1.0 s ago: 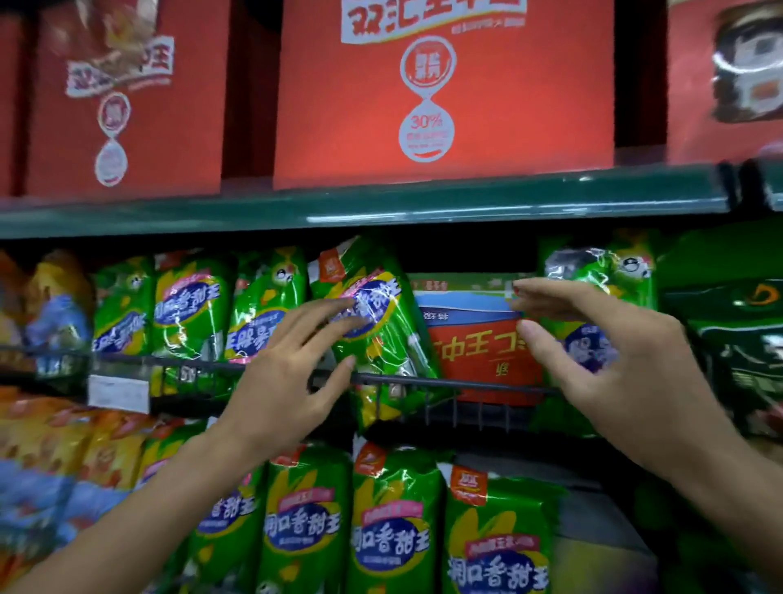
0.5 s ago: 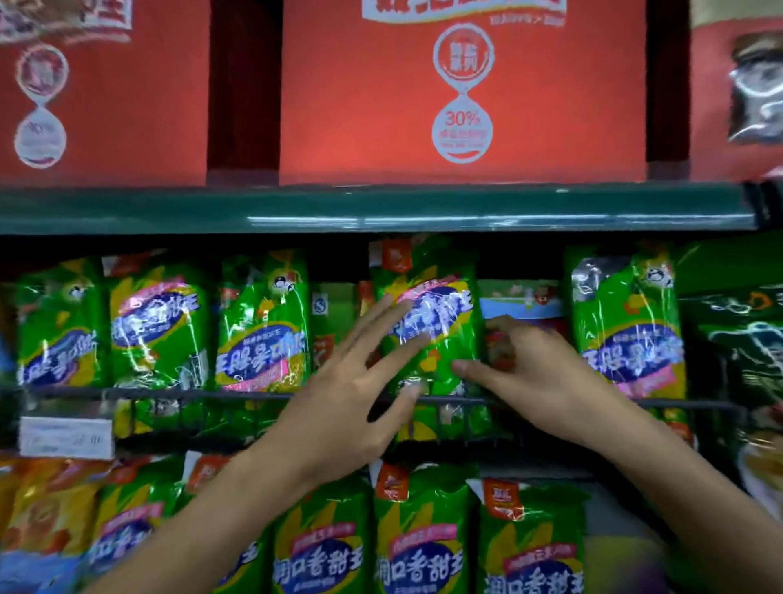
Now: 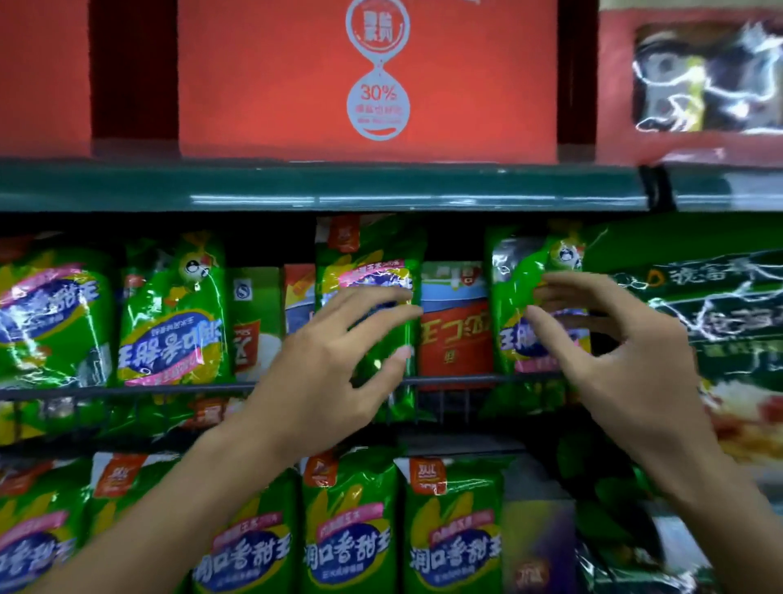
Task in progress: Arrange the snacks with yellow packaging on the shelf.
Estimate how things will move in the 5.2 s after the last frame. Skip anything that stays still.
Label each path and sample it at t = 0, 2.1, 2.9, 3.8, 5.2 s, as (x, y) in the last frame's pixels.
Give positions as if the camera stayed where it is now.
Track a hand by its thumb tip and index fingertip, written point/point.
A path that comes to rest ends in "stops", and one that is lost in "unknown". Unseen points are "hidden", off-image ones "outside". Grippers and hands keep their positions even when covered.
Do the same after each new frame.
green corn sausage pack: (367, 312) (367, 312) (367, 312) (367, 312) (388, 305)
green corn sausage pack: (538, 318) (635, 223) (557, 293) (536, 318) (547, 312)
left hand: (412, 348)/(418, 307) (567, 294)/(571, 241) (542, 321)/(534, 320) (520, 298)/(480, 333) (362, 307)/(327, 242)
right hand: (531, 318)/(545, 281) (699, 165)/(676, 149) (564, 318)/(572, 331) (557, 313)/(581, 247) (420, 309)/(442, 238)

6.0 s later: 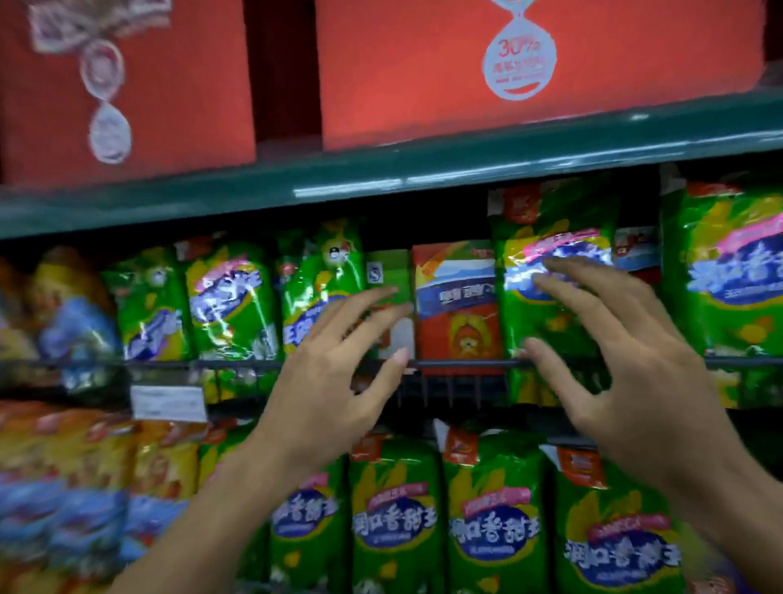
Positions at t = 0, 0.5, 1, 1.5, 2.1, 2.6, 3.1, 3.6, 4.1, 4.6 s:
green corn sausage pack: (321, 294) (324, 309) (336, 295) (319, 314) (328, 187) (401, 255) (405, 291) (386, 297) stops
left hand: (402, 348)/(407, 307) (281, 346)/(292, 303) (272, 345)/(284, 298) (293, 327)/(291, 227) (308, 259)/(285, 204) (360, 302)/(379, 283) (369, 308)/(374, 290) (354, 292)/(353, 315) (276, 329)/(282, 297) (171, 336)/(193, 304)
right hand: (526, 341)/(538, 278) (320, 325)/(349, 303) (338, 268)/(358, 252) (345, 308)/(322, 261) (387, 260)/(427, 173) (446, 297)/(461, 261) (447, 303)/(467, 324) (412, 300)/(438, 298) (385, 326)/(385, 280) (237, 324)/(275, 302)

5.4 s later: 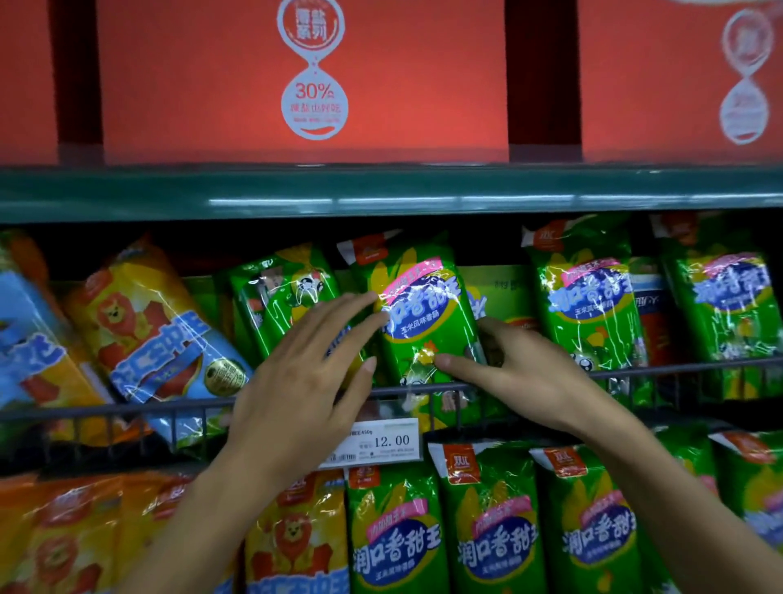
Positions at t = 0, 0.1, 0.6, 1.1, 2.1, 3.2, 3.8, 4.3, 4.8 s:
green corn sausage pack: (418, 321) (421, 321) (419, 312) (419, 300) (480, 313) (483, 322) (422, 306) stops
left hand: (373, 360)/(380, 315) (374, 360)/(381, 312) (369, 354)/(364, 327) (388, 334)/(389, 309) (450, 326)/(415, 302) (430, 337)/(406, 301) (237, 369)/(249, 318) (229, 373)/(231, 347) (156, 350)/(164, 324)
right hand: (436, 360)/(458, 334) (434, 361)/(458, 336) (428, 354)/(465, 325) (440, 366)/(459, 317) (483, 304)/(516, 350) (491, 330)/(500, 276) (331, 348)/(354, 282) (308, 351)/(346, 298) (358, 320)/(362, 252)

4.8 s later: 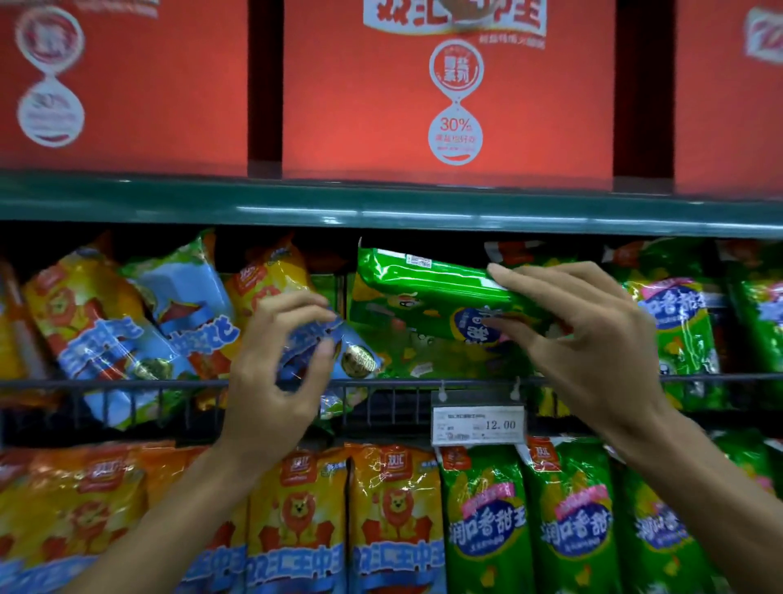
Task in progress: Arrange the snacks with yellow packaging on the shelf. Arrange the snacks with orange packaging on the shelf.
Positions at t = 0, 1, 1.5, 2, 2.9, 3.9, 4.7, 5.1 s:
green corn sausage pack: (447, 300) (488, 211) (471, 279) (452, 318) (443, 327) (446, 327) (432, 317) (432, 317)
left hand: (329, 336)/(332, 314) (461, 289)/(456, 241) (448, 341)/(446, 306) (432, 339)/(411, 332) (413, 316)/(378, 288) (420, 333)/(387, 294) (232, 366)/(245, 313) (240, 369)/(250, 315)
right hand: (496, 320)/(506, 263) (551, 294)/(570, 225) (520, 317)/(500, 297) (491, 333)/(503, 359) (470, 329)/(497, 357) (481, 350)/(484, 315) (332, 339)/(349, 289) (300, 324)/(328, 284)

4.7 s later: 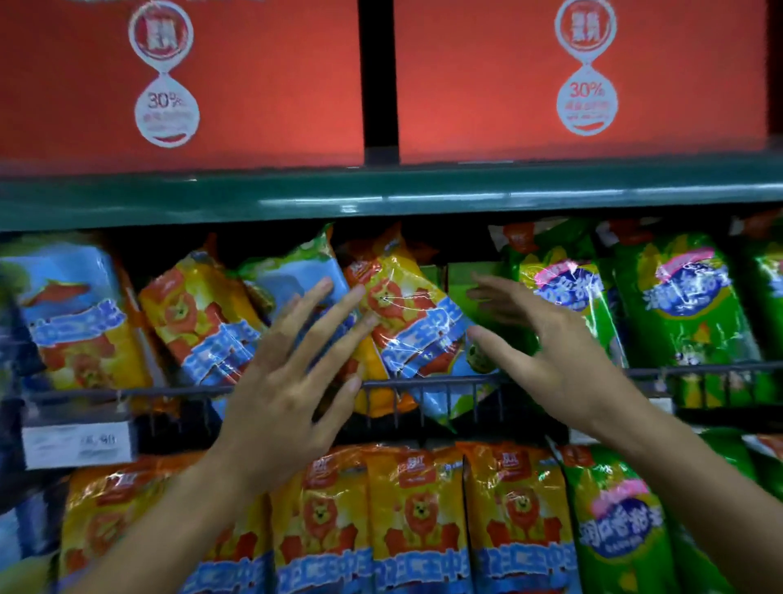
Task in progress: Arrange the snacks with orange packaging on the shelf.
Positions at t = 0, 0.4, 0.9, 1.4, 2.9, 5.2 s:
orange and blue lion sausage pack: (416, 328) (415, 327) (450, 295) (450, 308) (452, 318) (445, 463)
orange and blue lion sausage pack: (312, 300) (312, 300) (312, 300) (312, 300) (331, 325) hidden
left hand: (361, 365)/(368, 309) (367, 368)/(370, 310) (366, 367)/(370, 305) (366, 367)/(371, 308) (341, 308)/(299, 224) unknown
right hand: (473, 332)/(470, 279) (419, 318)/(432, 275) (467, 264)/(469, 264) (464, 292)/(476, 304) (437, 351)/(436, 277) unknown

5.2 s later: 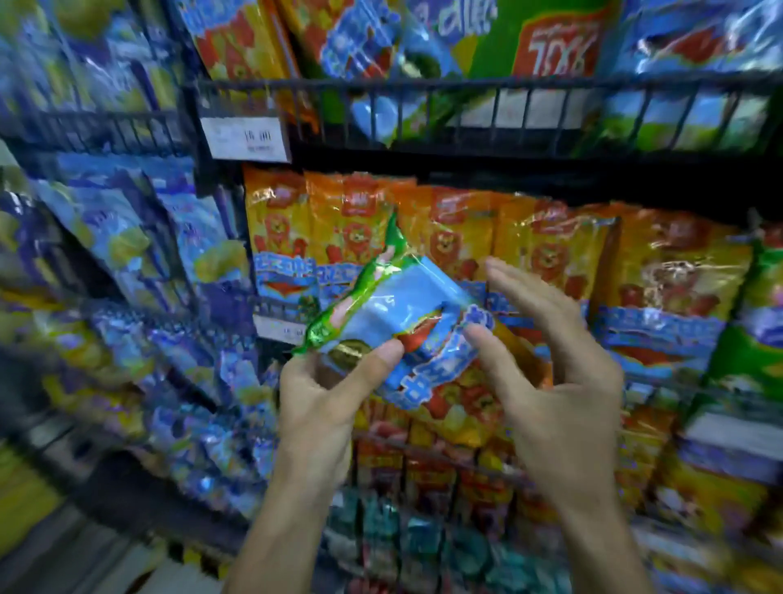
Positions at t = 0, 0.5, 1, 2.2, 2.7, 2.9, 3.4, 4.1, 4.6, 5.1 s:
orange and blue lion sausage pack: hidden (447, 378) (506, 395) outside outside outside outside outside outside outside

